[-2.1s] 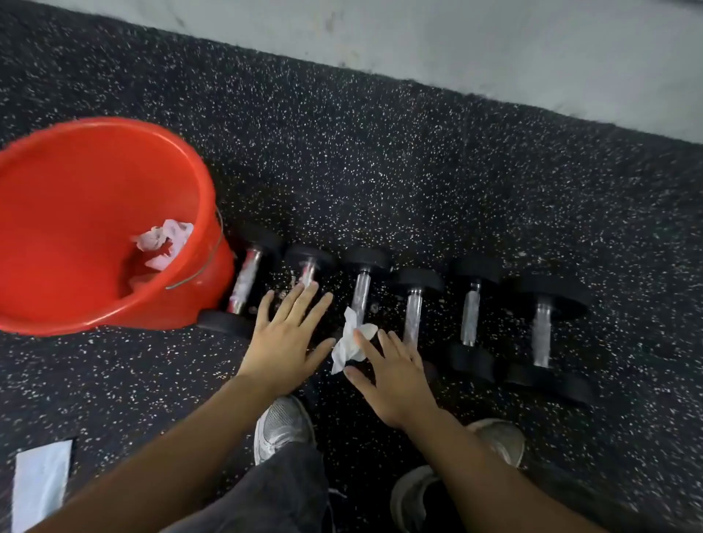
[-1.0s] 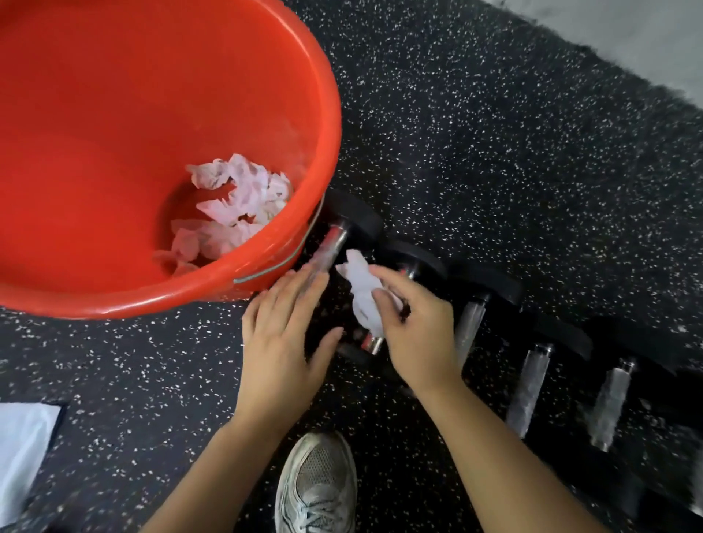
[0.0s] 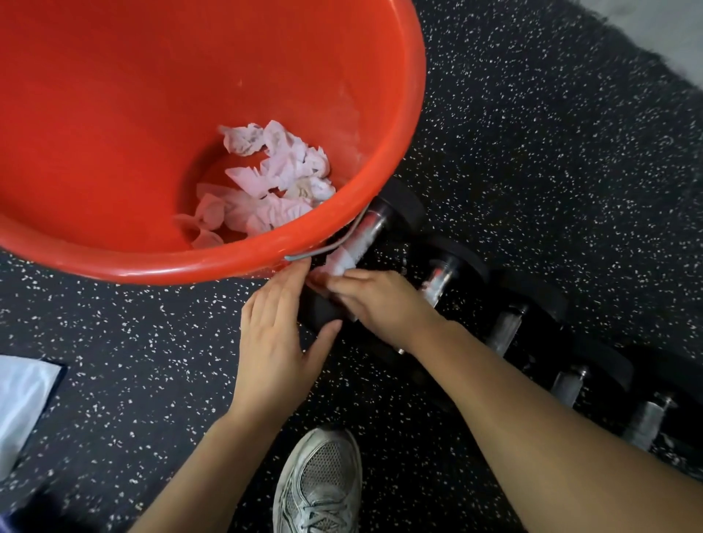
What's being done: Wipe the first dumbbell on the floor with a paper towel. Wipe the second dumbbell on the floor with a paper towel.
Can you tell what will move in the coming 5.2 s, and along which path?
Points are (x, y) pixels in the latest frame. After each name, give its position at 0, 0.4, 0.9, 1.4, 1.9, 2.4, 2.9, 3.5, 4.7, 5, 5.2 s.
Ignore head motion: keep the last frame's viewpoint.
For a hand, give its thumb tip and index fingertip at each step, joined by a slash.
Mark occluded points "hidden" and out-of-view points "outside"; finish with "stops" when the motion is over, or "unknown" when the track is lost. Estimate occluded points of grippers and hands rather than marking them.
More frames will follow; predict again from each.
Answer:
white paper towel: (338, 267) (364, 246) (349, 265) (341, 266) (345, 263) (362, 253) (366, 246) (446, 294) (423, 307) (400, 342) (438, 294)
left hand: (333, 321)/(302, 260) (334, 321)/(299, 257) (335, 321)/(298, 258) (335, 320)/(298, 258) (335, 320)/(300, 259) (336, 320)/(301, 259) (335, 321)/(300, 258) (391, 348)/(375, 280) (404, 357)/(375, 283) stops
right hand: (336, 293)/(312, 275) (365, 245)/(352, 220) (342, 264)/(328, 245) (329, 291)/(310, 277) (334, 280)/(318, 264) (360, 242)/(348, 230) (366, 233)/(354, 221) (452, 303)/(447, 278) (427, 314)/(411, 277) (412, 346)/(383, 313) (438, 297)/(424, 258)

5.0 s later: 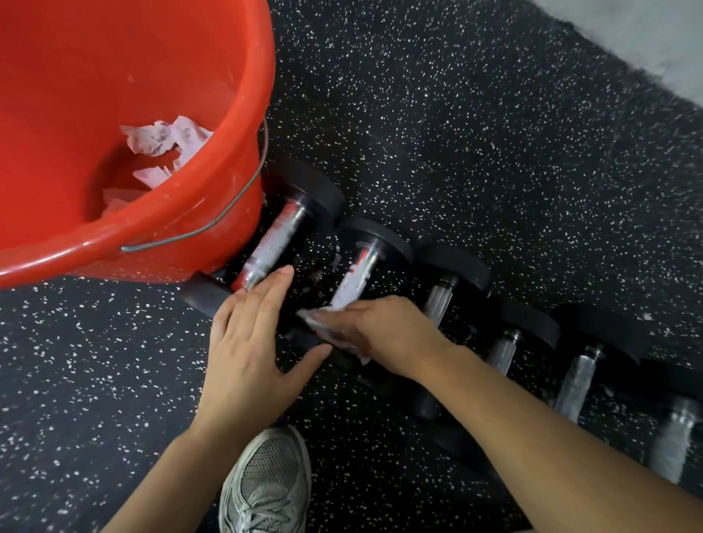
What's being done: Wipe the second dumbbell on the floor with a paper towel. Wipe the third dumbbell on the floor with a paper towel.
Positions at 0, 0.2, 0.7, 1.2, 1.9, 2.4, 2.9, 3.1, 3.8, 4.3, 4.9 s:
white paper towel: (330, 329) (364, 276) (337, 318) (314, 326) (352, 291) (337, 335) (441, 307) (438, 311) (429, 328) (446, 325) (417, 336)
left hand: (323, 343)/(284, 271) (326, 344)/(286, 273) (326, 345)/(286, 272) (327, 346)/(287, 271) (331, 350)/(289, 274) (354, 354)/(309, 274) (427, 394)/(397, 304) stops
right hand: (344, 331)/(308, 301) (366, 280)/(346, 241) (340, 318)/(307, 288) (339, 340)/(302, 311) (357, 290)/(335, 249) (339, 327)/(320, 308) (446, 306)/(433, 275) (442, 317)/(429, 291) (433, 336)/(420, 305) (436, 337)/(437, 314) (438, 357)/(412, 329)

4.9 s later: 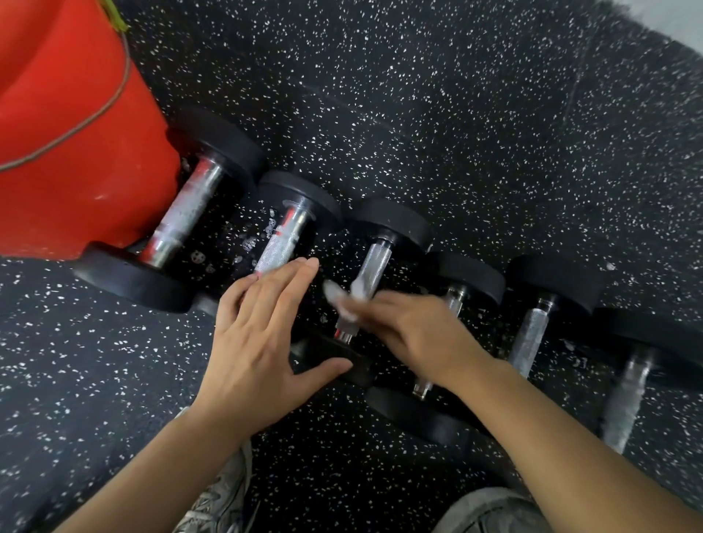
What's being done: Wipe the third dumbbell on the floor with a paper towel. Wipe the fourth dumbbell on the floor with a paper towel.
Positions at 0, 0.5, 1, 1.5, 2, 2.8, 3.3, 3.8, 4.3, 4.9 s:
white paper towel: (346, 297) (334, 324) (334, 316) (340, 307) (451, 300) (453, 300) (439, 313) (440, 311) (438, 314) (447, 303)
left hand: (350, 356)/(308, 260) (349, 355)/(307, 260) (349, 356)/(307, 261) (348, 356)/(307, 261) (408, 394)/(378, 292) (430, 414)/(399, 301) stops
right hand: (369, 317)/(341, 289) (361, 342)/(329, 315) (357, 338)/(328, 305) (363, 327)/(336, 295) (465, 326)/(452, 292) (460, 318)/(443, 288) (453, 338)/(433, 304) (455, 336)/(436, 302) (454, 340)/(435, 307) (459, 320)/(444, 287)

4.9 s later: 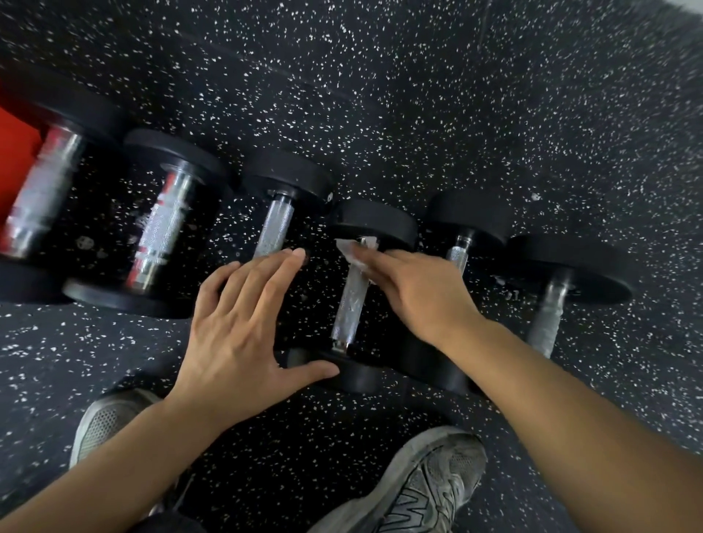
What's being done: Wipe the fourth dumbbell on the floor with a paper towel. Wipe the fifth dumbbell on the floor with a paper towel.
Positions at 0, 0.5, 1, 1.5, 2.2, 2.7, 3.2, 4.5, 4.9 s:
white paper towel: (353, 252) (347, 289) (326, 339) (457, 249) (485, 291) (452, 258) (450, 251) (431, 312) (452, 268)
left hand: (340, 365)/(294, 251) (337, 366)/(295, 254) (347, 353)/(298, 247) (469, 373)/(447, 257) (489, 374)/(466, 239) (475, 361)/(439, 265) (473, 362)/(429, 271) stops
right hand: (367, 267)/(347, 235) (368, 280)/(350, 252) (357, 342)/(324, 322) (480, 257)/(466, 235) (512, 292)/(484, 269) (472, 269)/(452, 248) (476, 263)/(454, 236) (455, 315)/(429, 300) (472, 276)/(446, 257)

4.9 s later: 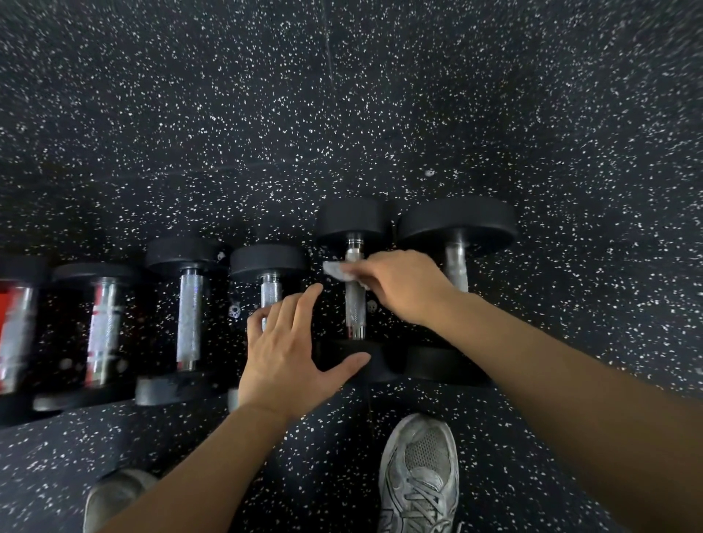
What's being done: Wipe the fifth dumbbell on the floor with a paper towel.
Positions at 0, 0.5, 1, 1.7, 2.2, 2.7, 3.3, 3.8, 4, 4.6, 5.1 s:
white paper towel: (342, 271) (415, 271) (452, 268) (495, 332) (521, 329) (547, 335) (558, 296) (529, 309) (515, 266) (477, 279) (463, 272)
large black dumbbell with chrome handle: (458, 287) (458, 287) (458, 287) (502, 290) (533, 291) (554, 290) (575, 291) (543, 289) (525, 294) (489, 293) (464, 295)
left hand: (365, 350)/(317, 287) (406, 341)/(351, 265) (491, 356)/(424, 262) (524, 356)/(455, 270) (563, 351)/(487, 266) (593, 356)/(518, 266) (626, 355)/(537, 263) (555, 352)/(482, 264) (600, 350)/(516, 255) (505, 351)/(445, 256) (525, 351)/(456, 249)
right hand: (359, 272)/(335, 264) (442, 280)/(418, 259) (476, 270)/(451, 256) (517, 326)/(491, 322) (545, 322)/(516, 318) (564, 321)/(536, 322) (593, 291)/(555, 287) (558, 309)/(529, 303) (539, 270)/(513, 253) (505, 285)/(478, 270) (481, 282)/(462, 262)

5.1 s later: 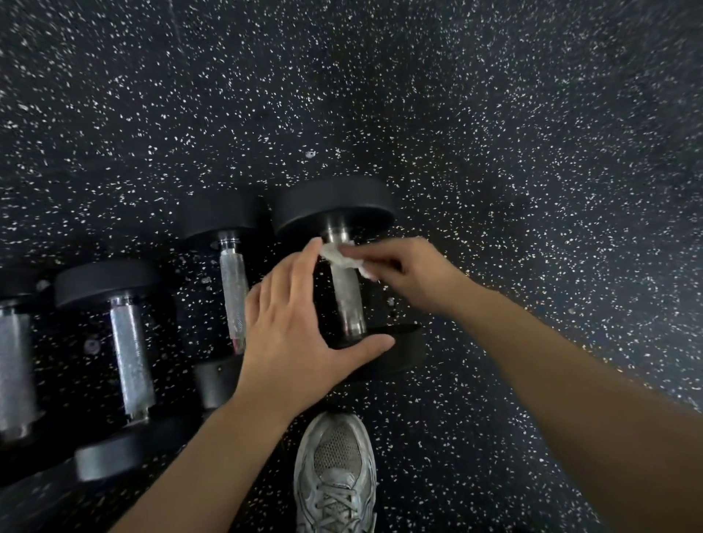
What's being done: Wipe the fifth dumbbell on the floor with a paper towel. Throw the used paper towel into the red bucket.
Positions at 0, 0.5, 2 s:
white paper towel: (344, 258) (324, 273) hidden
left hand: (394, 337)/(319, 237) (375, 344)/(306, 238) unknown
right hand: (364, 266)/(341, 248) (348, 272)/(325, 263) unknown

